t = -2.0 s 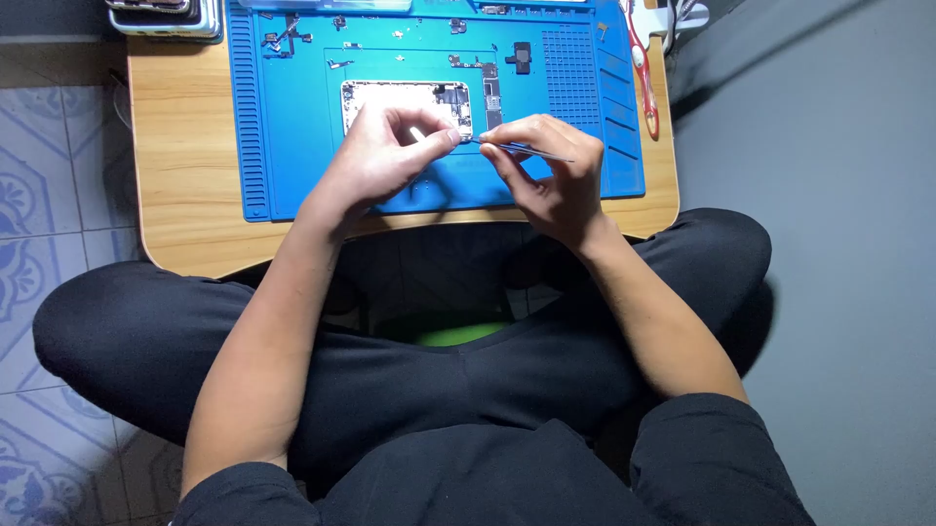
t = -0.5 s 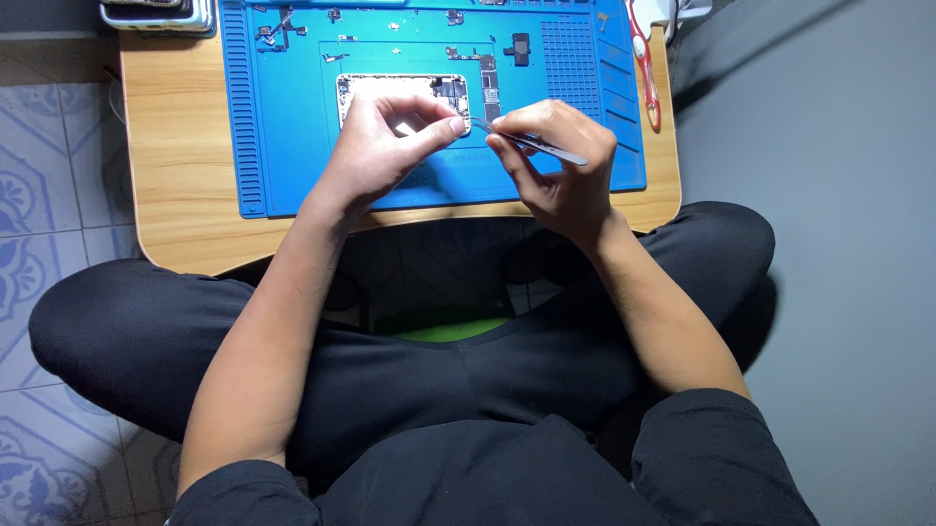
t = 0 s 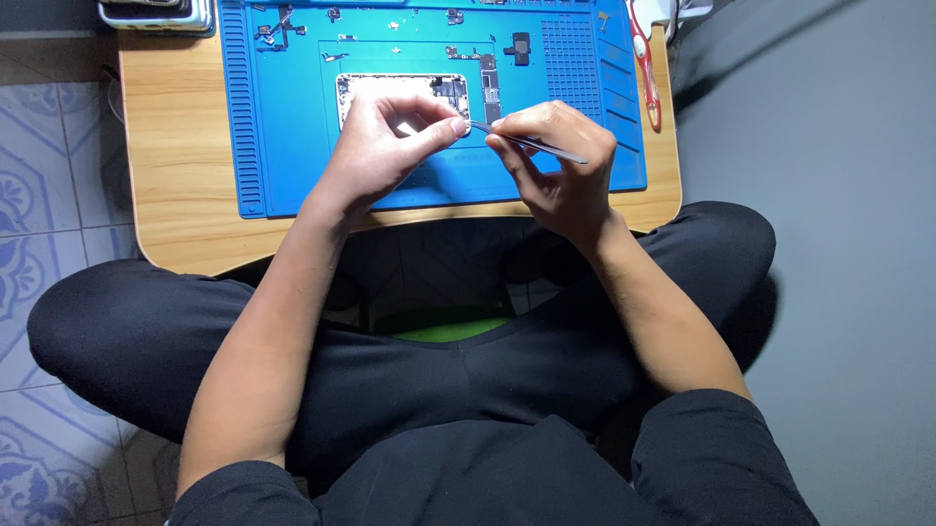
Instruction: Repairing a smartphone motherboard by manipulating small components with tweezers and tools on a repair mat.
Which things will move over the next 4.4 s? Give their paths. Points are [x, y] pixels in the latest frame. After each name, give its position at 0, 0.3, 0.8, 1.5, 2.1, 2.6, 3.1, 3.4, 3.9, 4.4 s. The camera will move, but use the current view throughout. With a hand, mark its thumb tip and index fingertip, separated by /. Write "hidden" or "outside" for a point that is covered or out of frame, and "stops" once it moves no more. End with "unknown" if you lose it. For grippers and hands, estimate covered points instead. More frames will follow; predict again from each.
metal tweezers: [529, 142] [529, 141] [529, 143] [529, 144] [527, 148] [548, 96] [534, 56] [524, 60] [514, 71] [514, 73]
left hand: [461, 128]/[461, 125] [461, 129]/[461, 126] [458, 127]/[460, 124] [459, 127]/[461, 121] [459, 131]/[460, 133] [460, 127]/[468, 116] [466, 121]/[449, 101] [464, 120]/[451, 97] [466, 118]/[455, 88] [467, 118]/[458, 89]
right hand: [486, 138]/[494, 134] [486, 139]/[494, 135] [485, 141]/[493, 134] [482, 140]/[492, 132] [483, 147]/[490, 139] [515, 100]/[522, 96] [505, 64]/[501, 68] [499, 69]/[492, 72] [493, 78]/[487, 76] [491, 81]/[487, 78]

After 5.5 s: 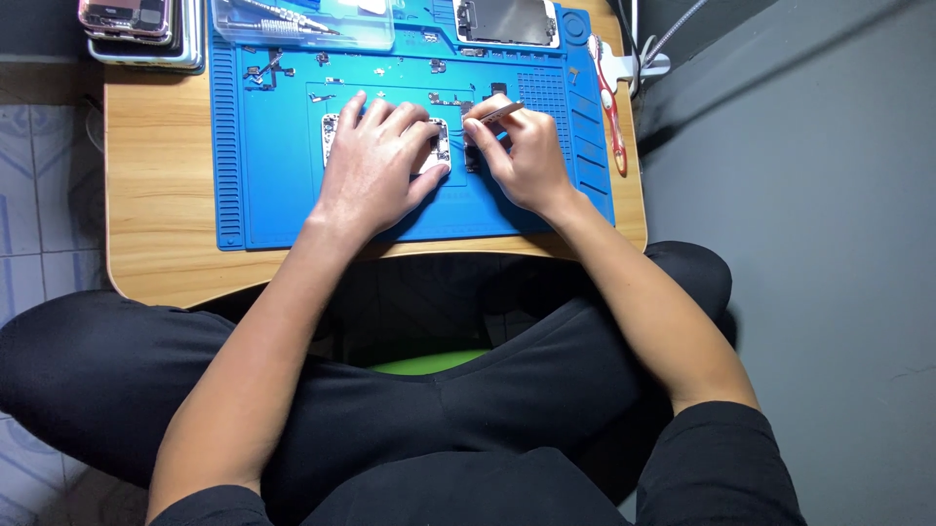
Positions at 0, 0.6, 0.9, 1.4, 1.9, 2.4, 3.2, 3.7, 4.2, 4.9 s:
metal tweezers: [488, 118] [483, 118] [480, 125] [478, 128] [476, 130] [477, 129] [480, 127] [487, 123] [498, 107] [568, 81]
left hand: [444, 159]/[429, 127] [444, 159]/[428, 135] [444, 161]/[430, 133] [444, 160]/[429, 133] [443, 160]/[429, 133] [445, 159]/[430, 131] [445, 157]/[431, 132] [434, 146]/[434, 142] [426, 150]/[430, 145] [433, 168]/[432, 159]
right hand: [468, 125]/[464, 122] [467, 125]/[463, 121] [468, 134]/[461, 126] [467, 136]/[458, 127] [466, 137]/[459, 128] [466, 136]/[458, 127] [467, 134]/[460, 127] [464, 132]/[454, 128] [477, 118]/[471, 111] [541, 92]/[546, 61]

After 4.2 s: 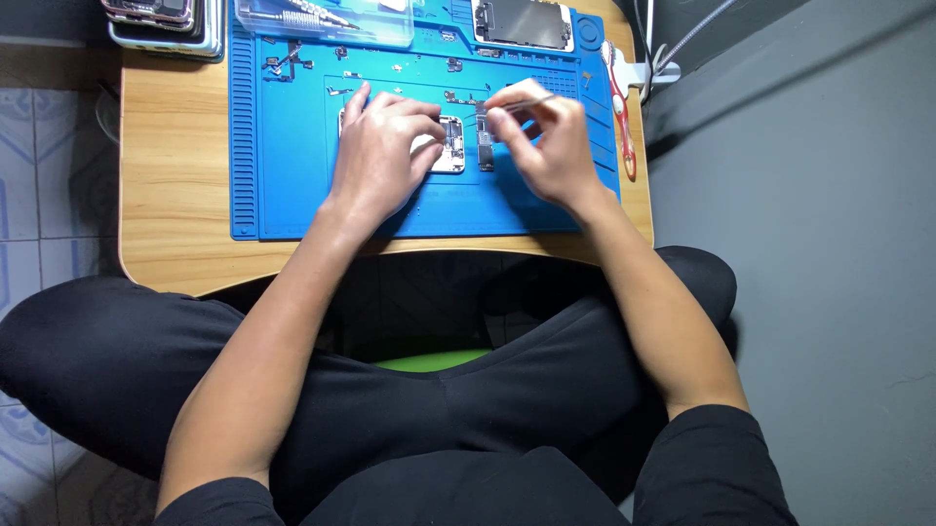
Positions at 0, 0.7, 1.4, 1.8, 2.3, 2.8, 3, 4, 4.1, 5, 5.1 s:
metal tweezers: [512, 107] [581, 83] [492, 143] [492, 139] [491, 133] [490, 130] [492, 126] [483, 142] [483, 141] [489, 131] [490, 130]
left hand: [436, 147]/[441, 142] [443, 165]/[442, 156] stops
right hand: [490, 117]/[485, 110] [554, 94]/[560, 63] [474, 148]/[477, 143] [472, 145]/[477, 142] [473, 140]/[477, 138] [471, 141]/[474, 136] [472, 135]/[475, 134] [481, 150]/[471, 139] [482, 151]/[471, 138] [472, 140]/[476, 137] [473, 139]/[476, 137]

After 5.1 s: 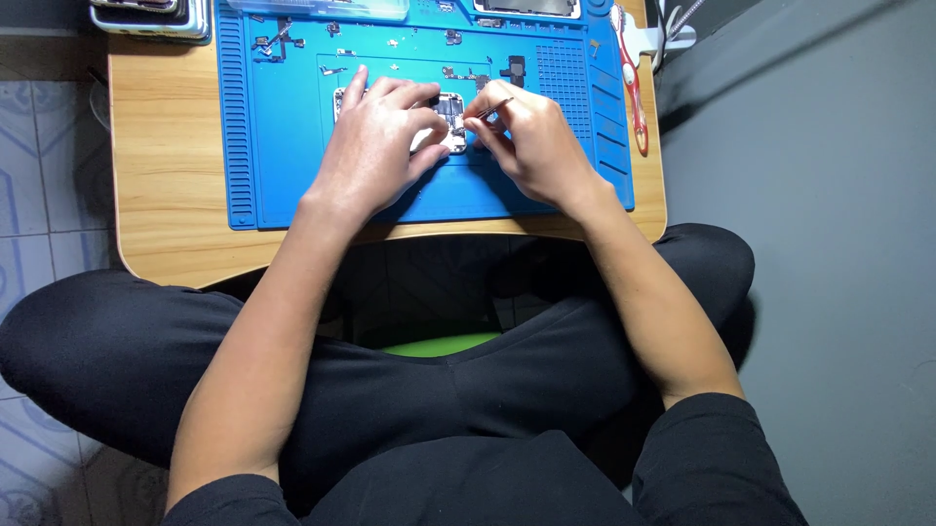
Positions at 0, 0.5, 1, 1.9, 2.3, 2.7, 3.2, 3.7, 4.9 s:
metal tweezers: [486, 111] [490, 113] [493, 114] [537, 103] [516, 111] [516, 114] [522, 118] stops
tiny phone component: hidden hidden [448, 118] [439, 93] [455, 102] [456, 106] [460, 103] [458, 106] [456, 111]
left hand: [441, 149]/[437, 136] [448, 141]/[440, 136] [440, 121]/[431, 128] [434, 99]/[435, 102] [448, 110]/[447, 106] [448, 110]/[451, 103] [452, 109]/[456, 105] [449, 112]/[456, 106] [449, 116]/[454, 110]
right hand: [468, 122]/[471, 119] [465, 122]/[468, 116] [465, 120]/[468, 116] [491, 105]/[503, 90] [478, 115]/[484, 106] [478, 118]/[486, 111] [481, 118]/[489, 113] [481, 120]/[487, 113] [480, 126]/[484, 116]

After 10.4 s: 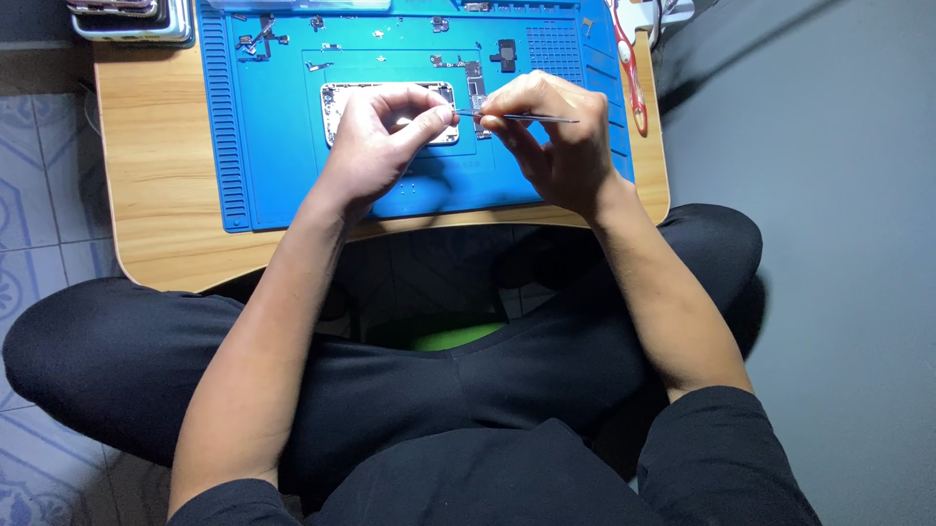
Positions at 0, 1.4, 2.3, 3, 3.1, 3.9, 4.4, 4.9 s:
metal tweezers: [518, 117] [522, 97] [501, 105] stops
left hand: [447, 115]/[455, 115] [446, 136]/[435, 109] [446, 144]/[434, 117] stops
right hand: [476, 121]/[483, 113] [491, 99]/[493, 97] [478, 107]/[477, 111] stops

